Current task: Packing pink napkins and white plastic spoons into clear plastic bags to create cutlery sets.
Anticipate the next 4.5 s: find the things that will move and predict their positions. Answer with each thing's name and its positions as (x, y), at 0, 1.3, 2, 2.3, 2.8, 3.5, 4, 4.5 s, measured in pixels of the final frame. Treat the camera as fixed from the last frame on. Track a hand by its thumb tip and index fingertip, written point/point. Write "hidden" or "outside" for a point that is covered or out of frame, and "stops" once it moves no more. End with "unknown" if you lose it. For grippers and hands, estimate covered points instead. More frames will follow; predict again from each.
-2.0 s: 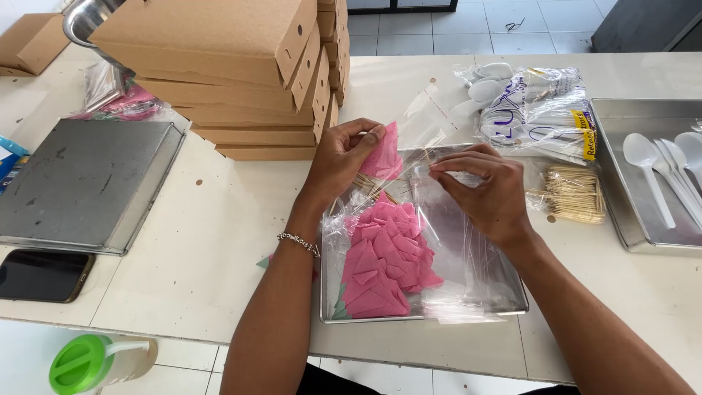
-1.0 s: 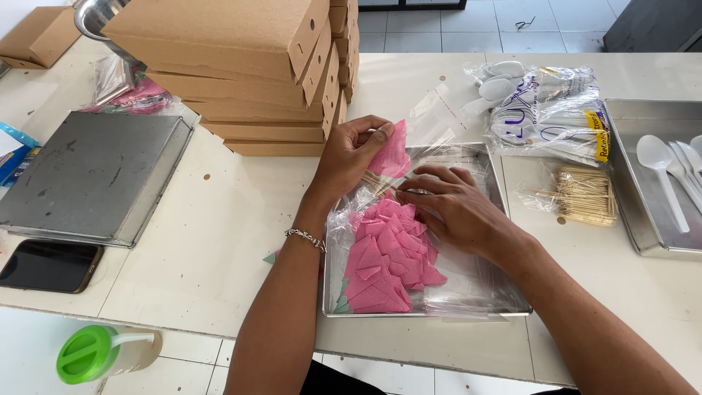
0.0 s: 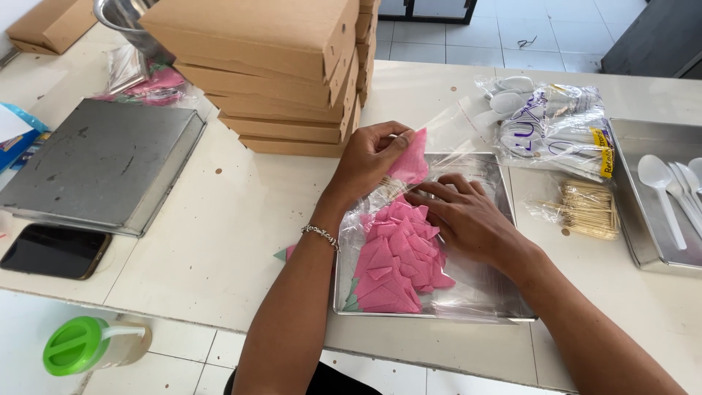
clear plastic bag with pink napkin: (428, 147) (424, 157) (441, 164) (440, 163) (437, 163) (449, 156) (435, 154) (423, 142)
wooden toothpick: hidden (527, 129) (460, 164) (459, 170) (448, 177) (447, 177) (432, 184) hidden
left hand: (410, 135)/(419, 139) (409, 143)/(416, 153) (423, 154)/(434, 159) (423, 152)/(432, 157) (422, 149)/(431, 154) (442, 166)/(431, 180) (445, 179)/(448, 173) (435, 167)/(447, 139)
right hand: (430, 215)/(409, 201) (536, 125)/(545, 126) (482, 157)/(482, 150) (483, 147)/(463, 145) (459, 179)/(457, 170) (479, 156)/(522, 104) (580, 126)/(589, 97) (678, 205)/(679, 212)

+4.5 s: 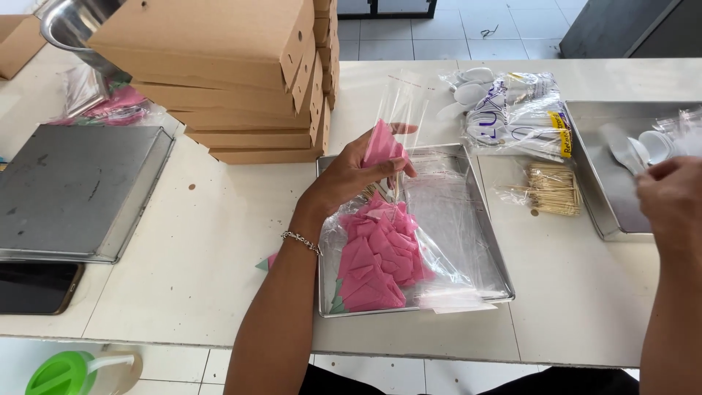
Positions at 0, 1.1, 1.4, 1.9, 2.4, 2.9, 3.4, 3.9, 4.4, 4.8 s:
clear plastic bag with pink napkin: (392, 138) (397, 165) (400, 165) (397, 159) (390, 129) (387, 125) (417, 116) outside outside outside
white plastic spoon: (625, 154) (473, 141) (457, 151) (405, 166) (391, 158) (389, 142) (412, 134) outside outside outside
left hand: (405, 162)/(415, 133) (412, 193)/(430, 171) (416, 194)/(434, 173) (415, 182)/(424, 163) (406, 146)/(403, 140) (405, 149)/(406, 127) (407, 152)/(410, 135) (404, 143)/(412, 121) (405, 147)/(411, 128) (401, 143)/(408, 126)
right hand: (636, 173)/(638, 180) (511, 107)/(507, 127) (483, 120)/(502, 106) (446, 144)/(434, 125) (443, 149)/(464, 100) (407, 185)/(397, 178) (419, 170)/(414, 164) outside outside outside

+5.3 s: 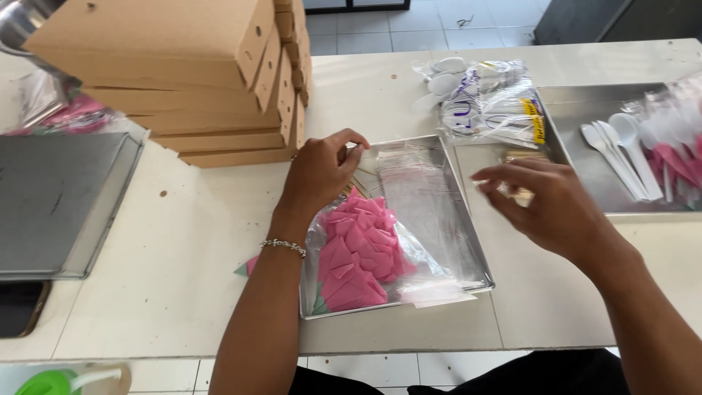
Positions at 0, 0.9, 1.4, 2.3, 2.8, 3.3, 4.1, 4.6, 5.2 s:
clear plastic bag: (420, 214) (412, 195) (413, 186) (397, 184) (349, 138) (347, 137) (324, 151) (330, 143) (337, 147)
folded pink napkin with green tip: hidden hidden hidden hidden hidden hidden (335, 282) (331, 281) (367, 230)
left hand: (358, 151)/(367, 154) (389, 149)/(389, 155) (391, 150)/(392, 151) (387, 147)/(382, 137) (340, 120)/(342, 110) (341, 123)/(343, 118) (316, 120)/(326, 127) (323, 122)/(331, 126) (330, 123)/(336, 128)
right hand: (482, 195)/(472, 182) (416, 177)/(420, 165) (414, 174)/(410, 145) (405, 182)/(398, 182) (386, 179)/(381, 175) (351, 184)/(365, 188) (370, 254)/(385, 257) (335, 296)/(325, 284) (368, 240)/(352, 217)

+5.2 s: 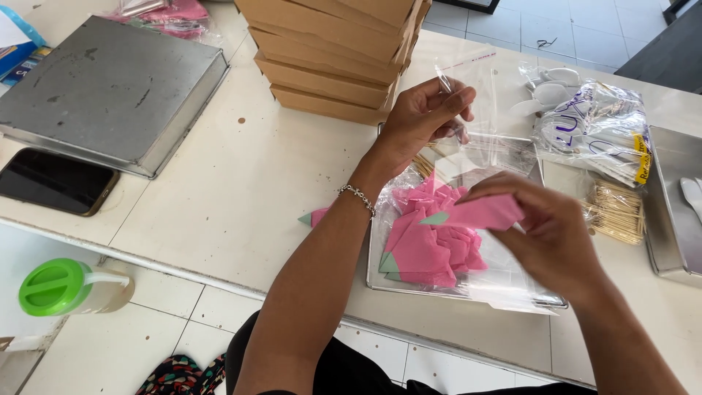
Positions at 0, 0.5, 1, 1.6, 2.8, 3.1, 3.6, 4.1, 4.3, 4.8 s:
clear plastic bag: (466, 121) (474, 137) (484, 170) (467, 174) (471, 169) (474, 169) (481, 172) (478, 176) (480, 180) (509, 151)
folded pink napkin with green tip: (477, 214) (577, 111) (549, 141) (530, 150) (509, 144) (509, 139) (515, 151) (512, 156) (499, 164) (540, 137)
left hand: (471, 94)/(467, 102) (497, 122)/(488, 127) (502, 158)/(484, 163) (500, 159)/(487, 159) (489, 150)/(485, 149) (496, 148)/(490, 150) (515, 144)/(506, 160) (501, 147)/(490, 171) (505, 153)/(499, 171) (508, 150)/(508, 142)
right hand: (476, 224)/(468, 196) (585, 111)/(589, 81) (559, 143)/(572, 112) (530, 158)/(550, 121) (531, 154)/(518, 137) (531, 156)/(513, 145) (528, 167)/(512, 157) (527, 177)/(514, 157) (516, 185)/(497, 174) (540, 156)/(542, 145)

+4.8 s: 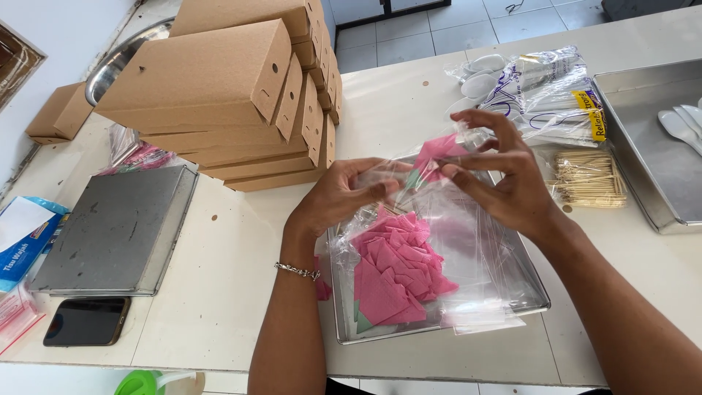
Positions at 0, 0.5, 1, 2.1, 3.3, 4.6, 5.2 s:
clear plastic bag: (411, 181) (409, 197) (452, 160) (425, 175) (408, 156) (363, 142) (362, 137)
folded pink napkin with green tip: (435, 158) (423, 186) (449, 155) (409, 167) (389, 143) (365, 157) (366, 153)
left hand: (398, 187)/(411, 171) (397, 183)/(395, 193) (354, 135)/(368, 124) (389, 160)/(393, 159) (398, 160)/(409, 171) (365, 156)/(368, 139) (366, 156)/(365, 136)
right hand: (445, 174)/(442, 164) (422, 218)/(412, 194) (454, 159)/(451, 146) (413, 206)/(408, 175) (414, 206)/(404, 162) (434, 186)/(428, 163) (394, 209)/(400, 203)

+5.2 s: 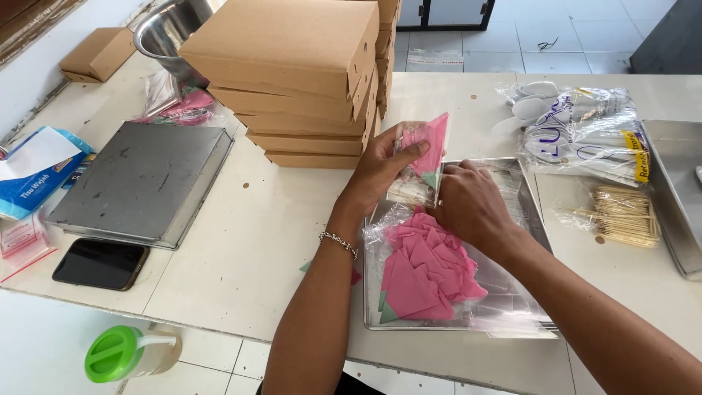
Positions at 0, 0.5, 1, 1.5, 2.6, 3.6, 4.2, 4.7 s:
clear plastic bag: (426, 132) (447, 152) (458, 193) (456, 196) (446, 206) stops
folded pink napkin with green tip: (426, 147) (442, 171) (453, 203) (452, 205) (442, 208) stops
wooden toothpick: hidden (534, 112) (520, 151) (515, 159) (474, 188) (470, 192) stops
left hand: (427, 150)/(426, 131) (443, 169)/(455, 154) (458, 199)/(426, 197) (460, 205)/(419, 194) (454, 198)/(457, 199) (456, 194)/(422, 196) (457, 194)/(470, 194) (456, 196)/(470, 190)
right hand: (433, 208)/(439, 204) (549, 116)/(546, 113) (555, 145)/(546, 142) (545, 153)/(547, 143) (515, 172)/(512, 127) (494, 199)/(499, 133) (493, 193)/(491, 144) (495, 199)/(490, 147)

